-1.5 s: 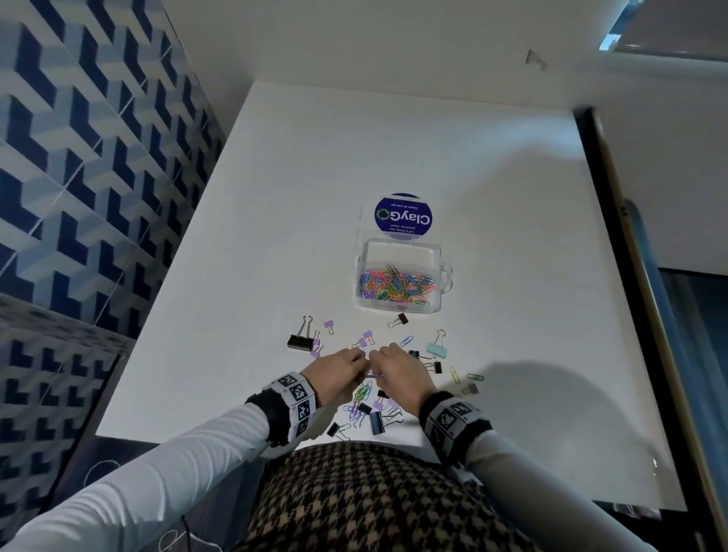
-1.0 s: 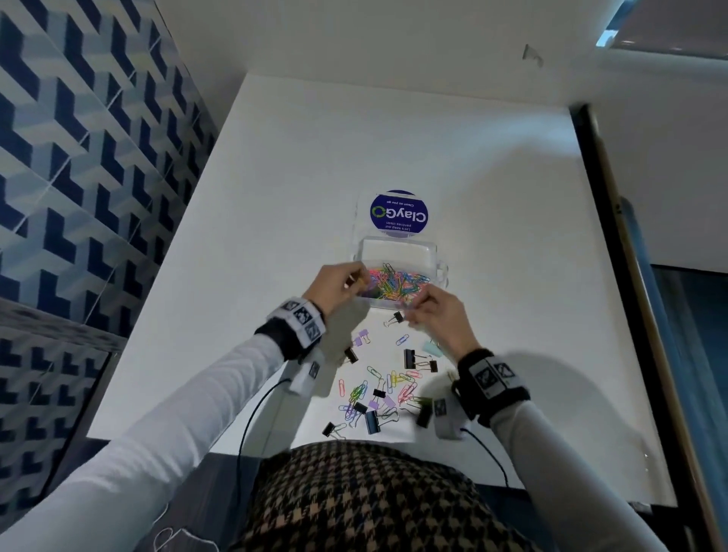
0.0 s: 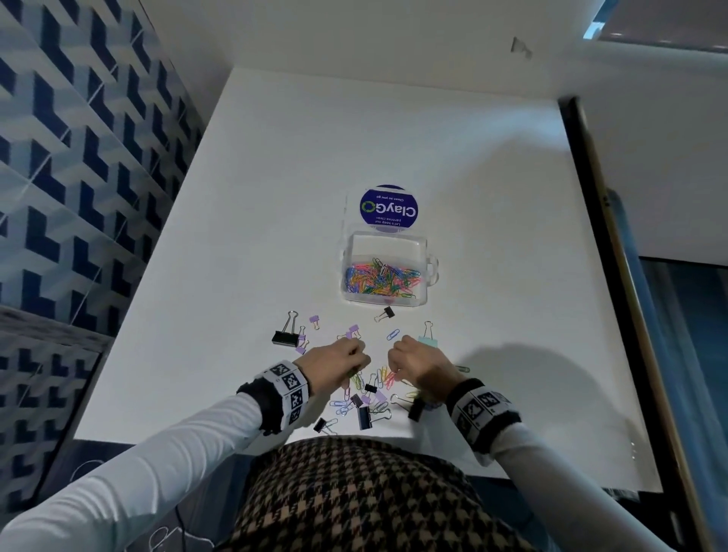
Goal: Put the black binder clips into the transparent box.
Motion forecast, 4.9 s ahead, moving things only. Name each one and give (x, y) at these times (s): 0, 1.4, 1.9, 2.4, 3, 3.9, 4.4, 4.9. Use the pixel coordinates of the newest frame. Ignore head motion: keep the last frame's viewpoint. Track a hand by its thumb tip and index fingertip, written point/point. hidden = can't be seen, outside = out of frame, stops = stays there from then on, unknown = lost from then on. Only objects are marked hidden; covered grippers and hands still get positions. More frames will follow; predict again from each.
left hand: (354, 372)/(356, 370) (369, 272)/(380, 261) (342, 395)/(345, 371) (349, 371)/(352, 382) (338, 372)/(347, 372) (332, 365)/(338, 362) (349, 397)/(352, 387) (329, 388)/(336, 386)
right hand: (394, 374)/(399, 371) (406, 280)/(392, 277) (386, 384)/(377, 368) (396, 374)/(397, 371) (399, 357)/(408, 355) (388, 331)/(381, 327) (400, 338)/(392, 337) (416, 366)/(420, 370)

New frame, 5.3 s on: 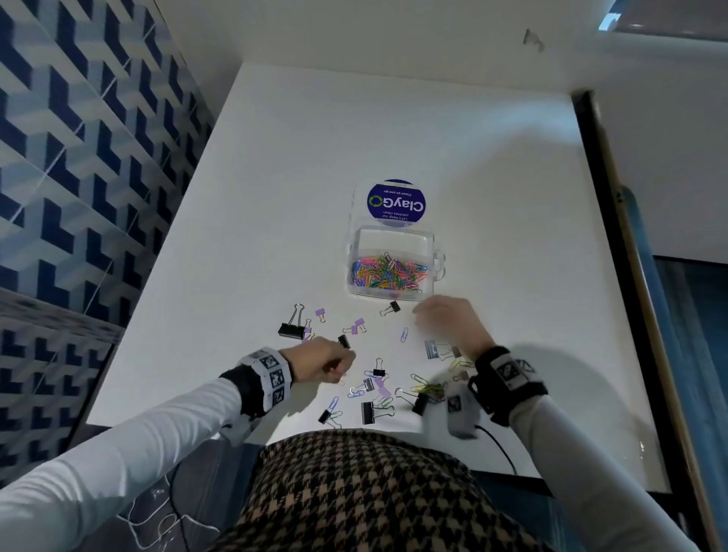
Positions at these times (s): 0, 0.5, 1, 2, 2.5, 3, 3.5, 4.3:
small black binder clip: (379, 372) (379, 372) (379, 372) (382, 356) (375, 352) stops
left hand: (335, 365)/(334, 378) (369, 263)/(377, 256) (328, 383)/(338, 374) (327, 363)/(338, 357) (325, 373)/(330, 370) (332, 386)/(331, 372) (330, 377)/(334, 381) (335, 401)/(353, 397)
right hand: (422, 317)/(416, 313) (409, 270)/(399, 265) (387, 409)/(378, 396) (388, 374)/(385, 370) (394, 372)/(394, 366) (389, 351)/(382, 347) (376, 363)/(379, 360) (413, 328)/(411, 313)

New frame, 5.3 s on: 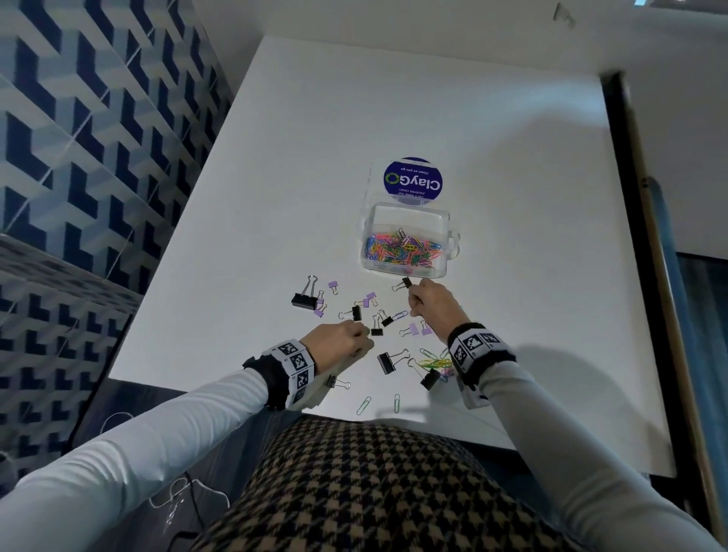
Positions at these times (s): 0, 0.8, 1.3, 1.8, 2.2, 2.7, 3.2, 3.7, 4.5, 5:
left hand: (350, 344)/(351, 349) (341, 335)/(345, 337) (341, 340)/(343, 341) (370, 289)/(377, 286) (381, 237)/(387, 236) (352, 385)/(365, 389) (370, 384)/(374, 383) (360, 396)/(384, 393) (378, 238)/(380, 234) (421, 353)/(428, 338)
right hand: (418, 308)/(416, 310) (423, 306)/(420, 306) (421, 311)/(422, 312) (403, 321)/(404, 317) (422, 298)/(411, 296) (422, 316)/(414, 310) (418, 316)/(419, 318) (424, 234)/(412, 232) (454, 374)/(446, 354) (452, 365)/(449, 351)

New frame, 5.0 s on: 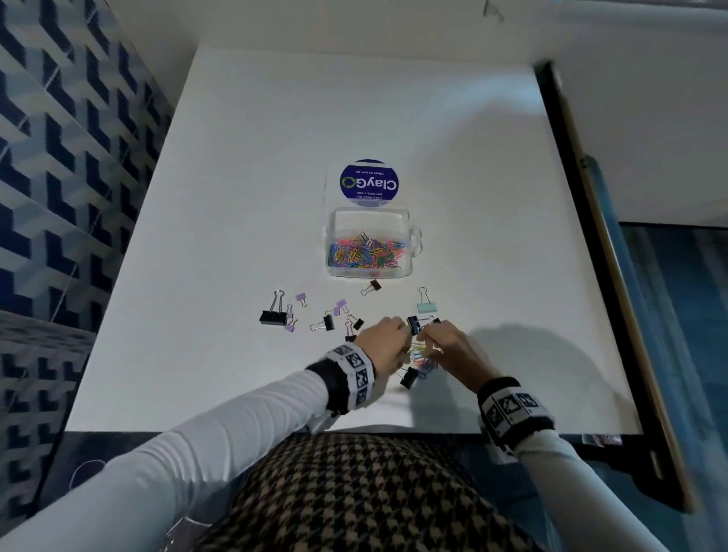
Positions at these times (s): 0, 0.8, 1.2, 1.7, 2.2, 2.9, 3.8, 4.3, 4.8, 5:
left hand: (397, 354)/(403, 338) (375, 306)/(376, 306) (347, 246)/(355, 244) (409, 346)/(413, 344) (398, 376)/(402, 340) (405, 359)/(412, 358) (351, 245)/(352, 246) (408, 325)/(412, 325) (433, 349)/(436, 332) (431, 335)/(431, 332)
right hand: (429, 361)/(424, 348) (416, 331)/(424, 325) (388, 252)/(387, 244) (456, 337)/(450, 336) (435, 370)/(426, 352) (445, 360)/(448, 357) (419, 349)/(434, 350) (408, 247)/(398, 247) (456, 335)/(457, 332) (458, 335)/(457, 336)

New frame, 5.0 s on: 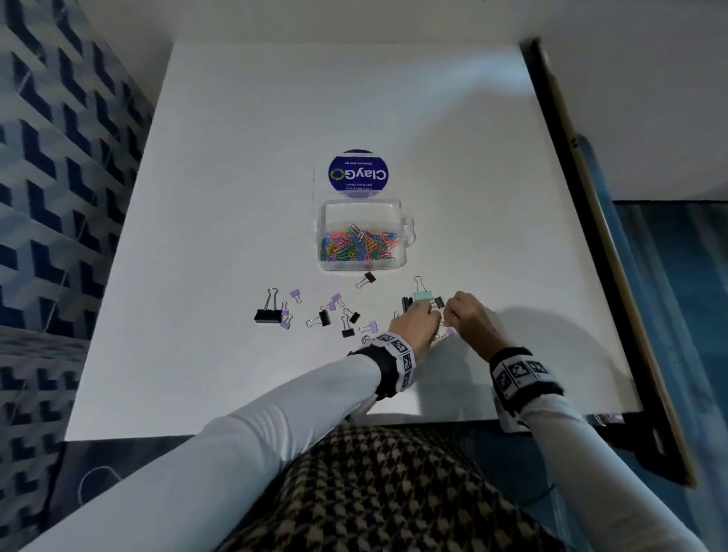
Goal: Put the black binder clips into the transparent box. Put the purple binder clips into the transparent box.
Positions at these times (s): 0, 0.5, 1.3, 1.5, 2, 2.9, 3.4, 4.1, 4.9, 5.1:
large black binder clip: (268, 315) (268, 315) (268, 315) (268, 315) (277, 315) (318, 317) (326, 300) (317, 308) (321, 191) (315, 208)
mint green binder clip: (422, 295) (422, 295) (422, 295) (422, 295) (422, 295) (422, 293) (408, 271) hidden hidden (396, 307)
medium black binder clip: (407, 304) (407, 304) (407, 304) (407, 304) (407, 304) (407, 304) (407, 304) (378, 316) (388, 321) (378, 300)
small black binder clip: (311, 392) (311, 392) (311, 392) (311, 392) (311, 392) (316, 382) (333, 359) stops
small black binder clip: (439, 302) (439, 302) (439, 302) (439, 302) (439, 302) (422, 311) (395, 316) stops
small purple binder clip: (295, 294) (295, 294) (295, 294) (295, 294) (293, 292) (342, 275) stops
left hand: (428, 325)/(428, 321) (414, 321)/(420, 318) (295, 228)/(304, 218) (260, 277)/(266, 259) (288, 334)/(290, 292) (318, 410)/(331, 320) (336, 323)/(329, 290) (322, 321)/(322, 301) (319, 213)/(320, 197) (316, 239)/(312, 213)
right hand: (456, 322)/(455, 324) (458, 316)/(452, 317) (438, 332)/(429, 330) (434, 335)/(433, 334) (426, 339)/(421, 339) (441, 358)/(427, 303) (387, 291)/(409, 263) (382, 313)/(390, 304) (385, 330)/(380, 318) (391, 319)/(387, 310)

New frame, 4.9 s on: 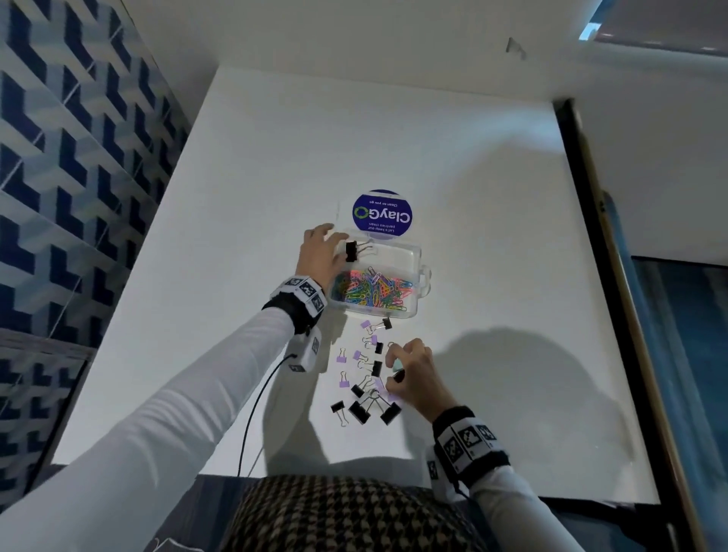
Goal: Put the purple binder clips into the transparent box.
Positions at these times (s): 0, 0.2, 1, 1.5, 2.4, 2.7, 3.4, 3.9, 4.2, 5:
large black binder clip: (351, 250) (345, 269) stops
mint green binder clip: hidden (408, 360) (378, 268) stops
medium black binder clip: (399, 376) (391, 351) (361, 260) stops
small black binder clip: (377, 369) (377, 369) (377, 369) (377, 369) (360, 360) (367, 357) (377, 309) (384, 279) stops
left hand: (340, 254)/(343, 236) (334, 279)/(333, 252) (334, 297)/(329, 268) (348, 378)/(362, 352) (352, 366)/(356, 358) (351, 360)/(353, 355) (365, 251)/(370, 255) (331, 337)/(348, 335) (348, 367)/(366, 349) (352, 383)/(354, 389)
right hand: (394, 382)/(390, 369) (401, 372)/(398, 362) (399, 289)/(381, 293) (382, 402)/(370, 353) (361, 368)/(359, 358) (376, 360)/(371, 354) (403, 270)/(399, 265) (434, 339)/(430, 338) (407, 401)/(419, 370) (432, 420)/(408, 393)

